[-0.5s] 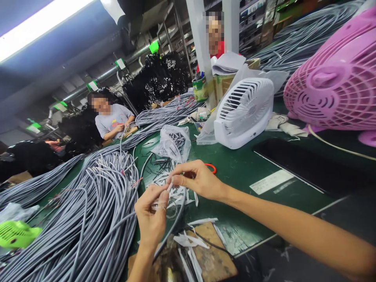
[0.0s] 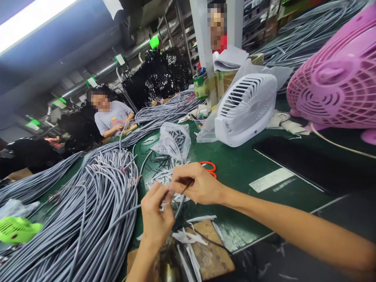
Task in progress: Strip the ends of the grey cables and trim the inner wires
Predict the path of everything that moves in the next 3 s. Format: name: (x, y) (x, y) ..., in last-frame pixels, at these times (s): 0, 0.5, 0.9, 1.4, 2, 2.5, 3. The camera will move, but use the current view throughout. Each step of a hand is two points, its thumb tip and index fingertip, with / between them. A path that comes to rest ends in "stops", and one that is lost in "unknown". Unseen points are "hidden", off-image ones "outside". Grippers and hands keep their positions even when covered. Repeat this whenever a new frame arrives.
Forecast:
small thin dark tool: (187, 184) (185, 183) (183, 176) (182, 186) (183, 178) (184, 172) (187, 167)
left hand: (172, 192)/(178, 191) (166, 190)/(173, 188) (160, 186)/(165, 184) (159, 186)/(163, 184) (170, 190)/(175, 187) (171, 193)/(178, 193) (176, 188)/(180, 198)
right hand: (164, 188)/(181, 193) (168, 184)/(182, 190) (165, 175)/(180, 186) (167, 180)/(179, 195) (174, 163)/(185, 179) (175, 180)/(183, 187) (173, 172)/(179, 179)

